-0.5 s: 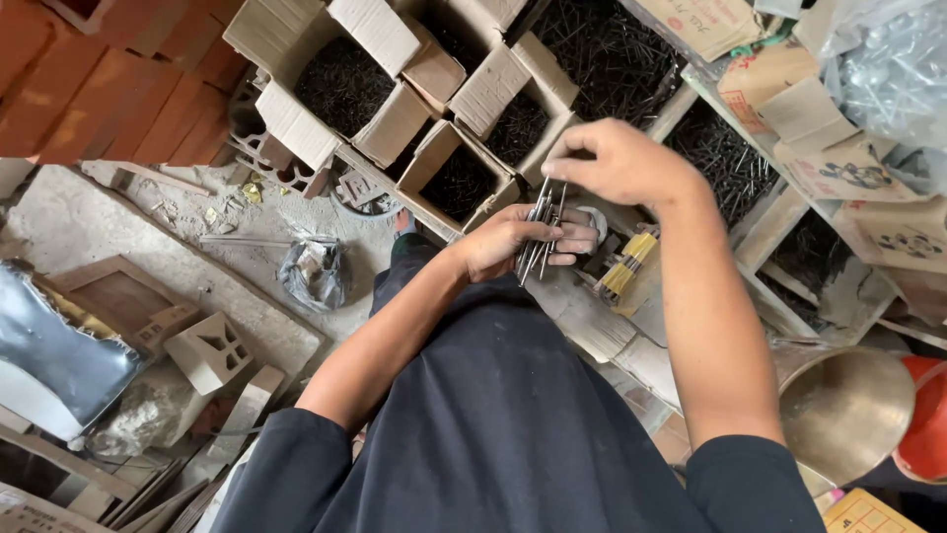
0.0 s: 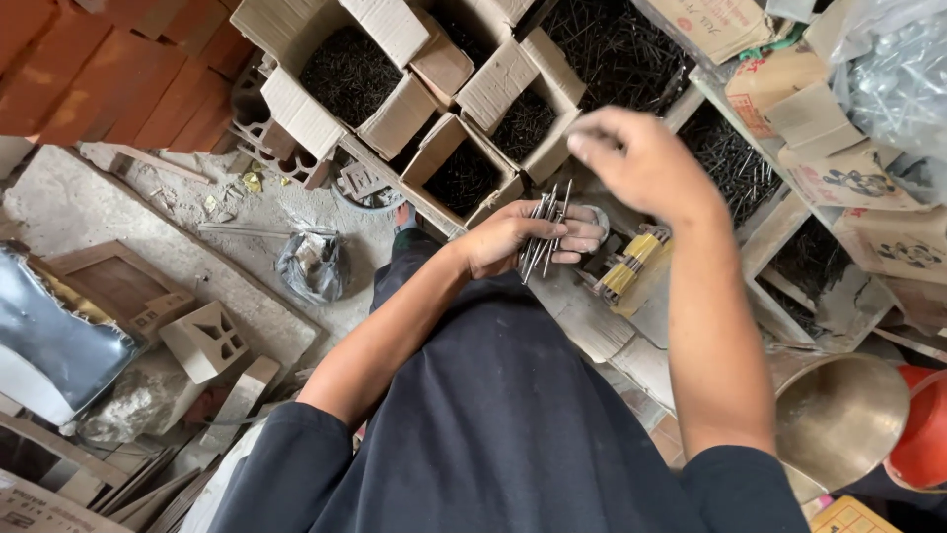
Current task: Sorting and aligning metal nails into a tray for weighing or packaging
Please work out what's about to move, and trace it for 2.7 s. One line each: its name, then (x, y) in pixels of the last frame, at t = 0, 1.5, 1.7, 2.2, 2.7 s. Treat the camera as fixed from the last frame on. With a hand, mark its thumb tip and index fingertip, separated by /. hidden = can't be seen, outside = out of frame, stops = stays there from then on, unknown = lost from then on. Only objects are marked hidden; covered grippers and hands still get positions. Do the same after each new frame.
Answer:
bunch of metal nails: (543, 232) (591, 267) stops
left hand: (567, 232)/(593, 215) (614, 281)/(625, 261) (615, 280)/(626, 255) (614, 282)/(632, 255) (617, 276)/(622, 237)
right hand: (576, 148)/(564, 131) (632, 265)/(628, 254) (631, 267)/(625, 258) (763, 238)/(772, 220) (634, 250)/(626, 239)

